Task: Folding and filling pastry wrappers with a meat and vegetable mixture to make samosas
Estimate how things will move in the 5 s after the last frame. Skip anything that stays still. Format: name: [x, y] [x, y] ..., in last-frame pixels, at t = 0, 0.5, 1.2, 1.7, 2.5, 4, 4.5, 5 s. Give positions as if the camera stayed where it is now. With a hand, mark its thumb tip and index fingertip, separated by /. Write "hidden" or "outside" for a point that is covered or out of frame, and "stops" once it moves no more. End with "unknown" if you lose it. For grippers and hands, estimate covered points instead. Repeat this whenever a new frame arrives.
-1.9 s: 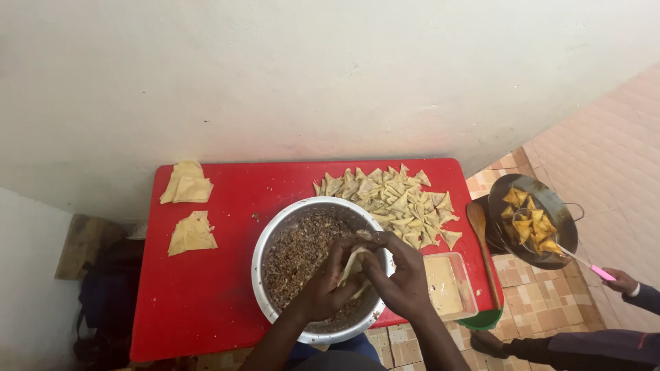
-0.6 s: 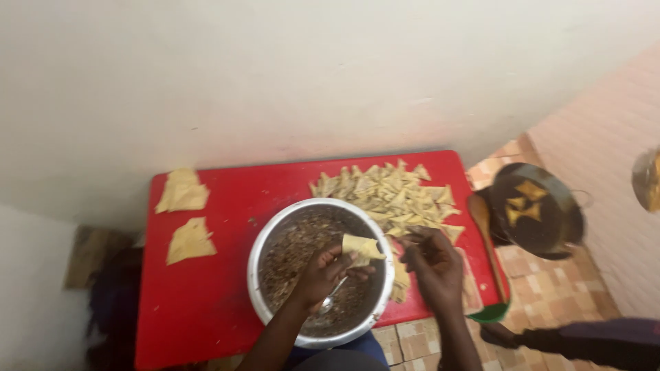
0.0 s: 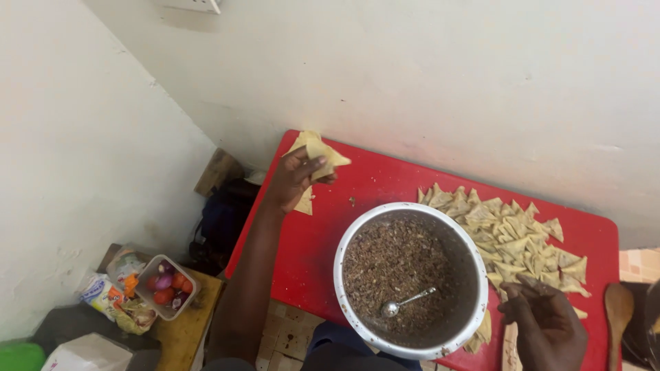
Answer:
pale yellow pastry wrapper: [325, 158] [307, 189] stops
pale yellow pastry wrapper: [310, 154] [310, 154] [311, 151] [375, 169] [437, 260] [434, 286] [393, 257] [369, 251]
small metal spoon: [406, 302] [406, 302] [406, 302] [406, 302] [406, 302] hidden [403, 299] [394, 308]
left hand: [324, 162]/[328, 159] [297, 177]/[292, 173] [303, 158]/[295, 163] [348, 178]/[354, 164] [428, 266]/[420, 254] [435, 322]/[441, 261] [389, 287]/[390, 242] [362, 280]/[365, 245]
right hand: [511, 285]/[520, 279] [488, 275]/[490, 269] [476, 276]/[481, 269] [444, 264]/[440, 255] [432, 276]/[440, 263] [451, 266]/[453, 262] [417, 266]/[419, 271] [415, 308]/[413, 306]

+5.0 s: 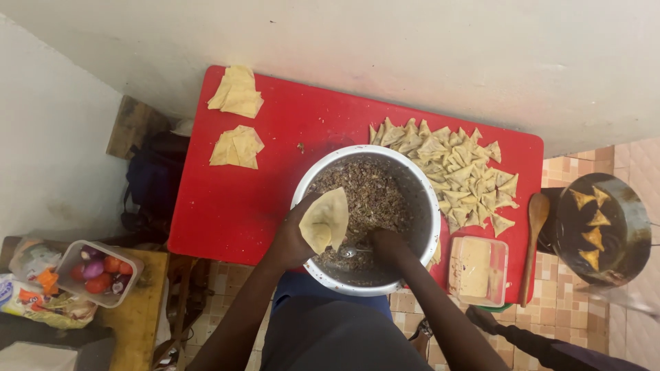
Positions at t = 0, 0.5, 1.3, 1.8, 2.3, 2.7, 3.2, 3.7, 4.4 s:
pale yellow pastry wrapper: [325, 220] [326, 218] [365, 233] [356, 234] [361, 252] [366, 234] [371, 226] [378, 244] [373, 234]
small metal spoon: [355, 250] [361, 245] [378, 231] [367, 240] [371, 253] [374, 265] [374, 265] hidden hidden
left hand: [322, 247]/[319, 207] [327, 241]/[322, 205] [372, 252]/[376, 213] [356, 258]/[360, 214] [369, 274]/[372, 233] [375, 254]/[372, 230] [383, 252]/[370, 210] [386, 261]/[390, 245] [388, 256]/[388, 242]
right hand: [374, 249]/[372, 247] [356, 261]/[360, 254] [396, 242]/[410, 251] [387, 250]/[403, 256] [366, 232]/[375, 216] [389, 269]/[375, 258] [400, 263]/[382, 232] [396, 255]/[395, 229] [397, 257]/[389, 226]

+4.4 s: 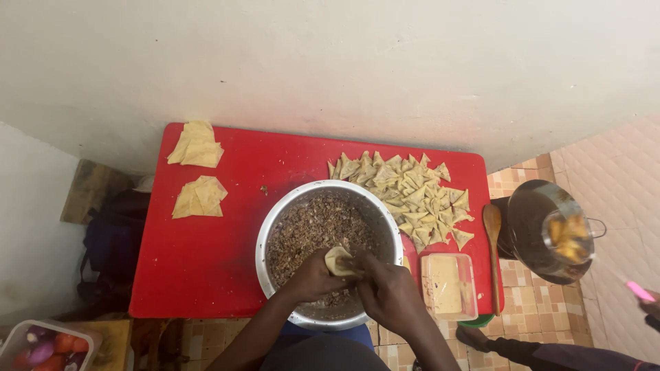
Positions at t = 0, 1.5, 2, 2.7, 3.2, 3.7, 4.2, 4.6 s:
pale yellow pastry wrapper: [339, 262] [375, 278] [383, 268] [392, 270] [399, 279] [378, 270] [379, 256] [423, 271]
left hand: [356, 282]/[355, 268] [365, 244]/[394, 242] [381, 263]/[380, 256] [395, 278]/[398, 261] [398, 289]/[402, 266] [379, 276]/[379, 254] [383, 253]/[379, 237] [439, 270]/[437, 267]
right hand: [363, 281]/[352, 251] [378, 286]/[384, 263] [434, 322]/[442, 304] [448, 294]/[462, 297] [408, 285]/[416, 266] [383, 287]/[389, 250] [379, 275]/[400, 250] [429, 283]/[440, 268]

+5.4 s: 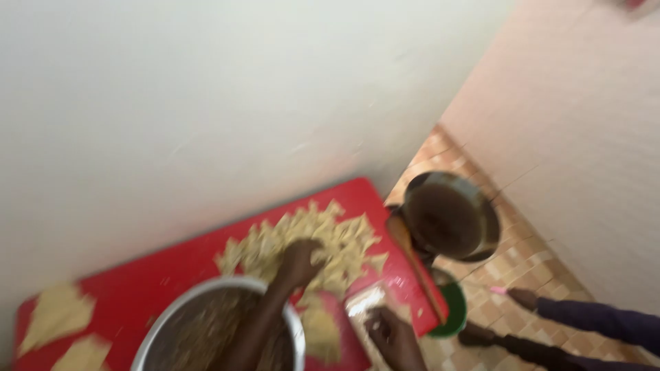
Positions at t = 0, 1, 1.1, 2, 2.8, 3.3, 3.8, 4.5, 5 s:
pale yellow pastry wrapper: [321, 328] [317, 324] [276, 313] outside outside outside outside outside outside
small metal spoon: hidden hidden hidden outside hidden hidden outside [203, 367] [201, 367]
left hand: [326, 259]/[323, 246] outside/[254, 362] outside/[253, 340] outside/[206, 368] outside outside outside outside/[164, 369] outside/[169, 370]
right hand: [367, 324]/[366, 318] [312, 308]/[309, 304] [278, 334]/[279, 328] outside/[217, 353] outside/[245, 369] outside outside outside outside

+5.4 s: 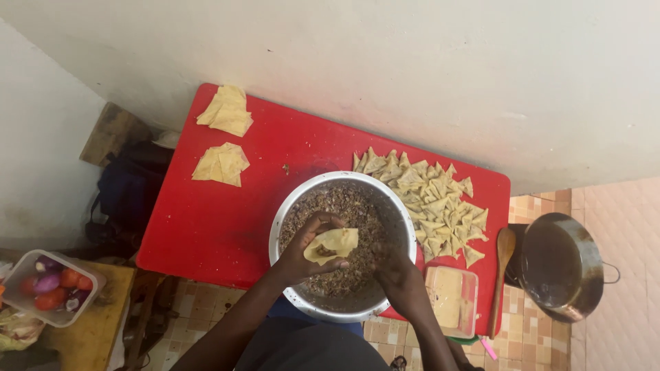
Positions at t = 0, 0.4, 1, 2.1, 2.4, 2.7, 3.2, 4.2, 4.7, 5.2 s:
pale yellow pastry wrapper: [331, 245] [337, 267] [345, 245] [396, 272] [385, 262] [379, 251] [374, 250] [407, 258] [485, 189] hidden
left hand: [345, 265]/[339, 228] [352, 287]/[357, 240] [354, 270]/[341, 227] [400, 242]/[421, 244] [387, 259]/[387, 252] [380, 249]/[377, 239] [370, 251]/[376, 240] [417, 272]/[416, 251] [489, 203]/[480, 206] [435, 222]/[433, 211]
right hand: [374, 270]/[380, 246] [359, 263]/[360, 250] [369, 271]/[358, 262] [399, 274]/[411, 253] [435, 285]/[435, 280] [427, 326]/[438, 312] [448, 294]/[461, 294] [410, 272]/[425, 259] [460, 304]/[469, 290] [405, 283]/[406, 262]

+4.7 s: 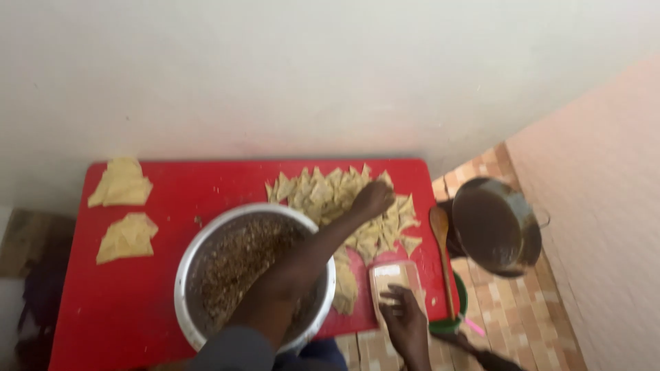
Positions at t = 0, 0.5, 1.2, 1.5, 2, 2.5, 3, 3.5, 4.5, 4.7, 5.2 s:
pale yellow pastry wrapper: [344, 286] [344, 286] [340, 280] [321, 245] [263, 286] [251, 275] [246, 292] [211, 298] [193, 304] [181, 307] [207, 291]
left hand: [393, 196]/[387, 201] [328, 234]/[326, 223] [250, 296]/[256, 288] [275, 299]/[284, 274] [257, 284]/[258, 274] [257, 286]/[252, 276] [242, 291]/[238, 278] [236, 291]/[225, 254] [216, 332]/[211, 280] [208, 331]/[202, 281] [219, 320]/[213, 269]
right hand: [382, 305]/[389, 288] [346, 297]/[341, 276] [343, 284]/[340, 268] [328, 263]/[325, 253] [278, 279]/[276, 267] [262, 284]/[269, 272] [260, 283]/[268, 267] [225, 294]/[233, 287] [271, 292]/[273, 282] [277, 293]/[275, 287] [286, 302]/[284, 296]

